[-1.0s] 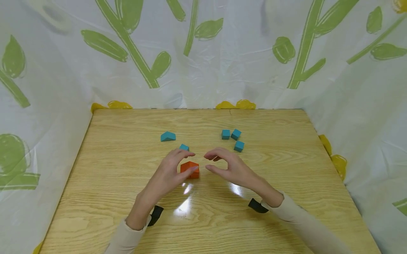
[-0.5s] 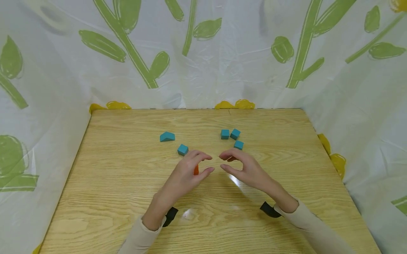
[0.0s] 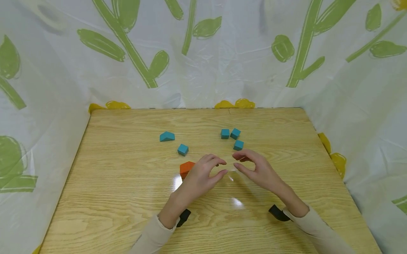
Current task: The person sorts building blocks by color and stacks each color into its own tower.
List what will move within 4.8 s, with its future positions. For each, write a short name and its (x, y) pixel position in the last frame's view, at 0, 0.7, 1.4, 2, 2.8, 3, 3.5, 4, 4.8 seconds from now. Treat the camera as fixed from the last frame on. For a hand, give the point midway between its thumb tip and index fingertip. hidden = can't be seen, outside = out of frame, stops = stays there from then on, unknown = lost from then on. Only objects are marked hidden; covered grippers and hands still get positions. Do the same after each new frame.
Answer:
teal cube block: (238, 145) (238, 145) (238, 145) (239, 145) (238, 151) (236, 154) (234, 162) (230, 170) (230, 171)
left hand: (226, 170) (233, 162) (236, 150) (235, 145) (237, 150) (235, 153) (234, 163) (230, 172) (229, 174)
right hand: (233, 162) (240, 155) (242, 146) (239, 145) (239, 152) (239, 155) (234, 164) (231, 172) (233, 168)

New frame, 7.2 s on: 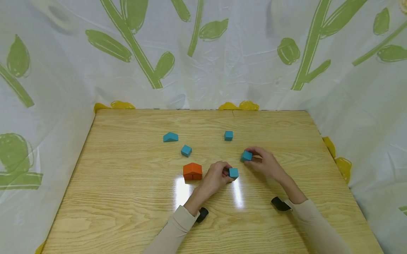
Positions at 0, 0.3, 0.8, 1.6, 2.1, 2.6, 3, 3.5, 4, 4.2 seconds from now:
teal cube block: (247, 156) (245, 165) (243, 172) stops
teal cube block: (228, 135) (228, 135) (228, 135) (228, 135) (228, 135) (228, 135) (233, 139) (239, 149) (238, 165) (237, 170)
right hand: (245, 157) (244, 166) (240, 174) (236, 153) (232, 135) (228, 136) (233, 140) (238, 151) (238, 168) (236, 172)

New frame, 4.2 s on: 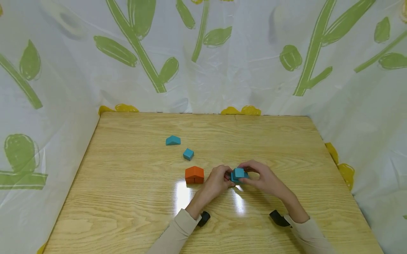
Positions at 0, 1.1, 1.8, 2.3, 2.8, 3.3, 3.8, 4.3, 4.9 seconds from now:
teal cube block: (188, 154) (188, 154) (188, 154) (188, 154) (188, 154) (188, 154) (189, 154) (195, 151) (208, 151)
right hand: (238, 176) (237, 177) (230, 150) (214, 144) (198, 147) (189, 152) (188, 155) (195, 153) (206, 152)

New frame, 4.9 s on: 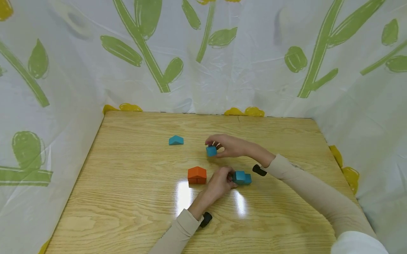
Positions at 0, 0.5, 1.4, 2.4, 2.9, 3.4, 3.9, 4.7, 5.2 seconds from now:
teal cube block: (211, 151) (226, 150) (249, 160) (250, 175) stops
right hand: (209, 152) (223, 152) (247, 162) (247, 178) (246, 179) (244, 175) (241, 158) (222, 140) (209, 133)

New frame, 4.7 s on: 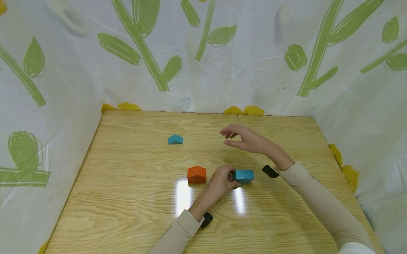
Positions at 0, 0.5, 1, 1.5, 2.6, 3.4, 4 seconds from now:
teal triangular block: (176, 140) (176, 140) (176, 140) (176, 140) (176, 140) (186, 136) (198, 141)
right hand: (221, 140) (208, 132) (190, 131) (180, 135) (176, 141) (186, 138) (199, 143)

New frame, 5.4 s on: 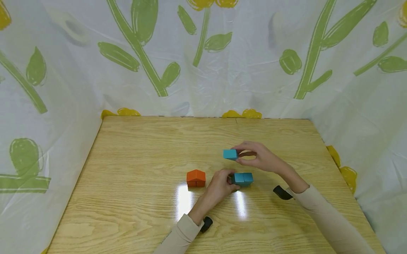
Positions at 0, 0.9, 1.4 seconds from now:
teal triangular block: (230, 155) (245, 172) (244, 175)
right hand: (234, 156) (249, 173) (246, 177)

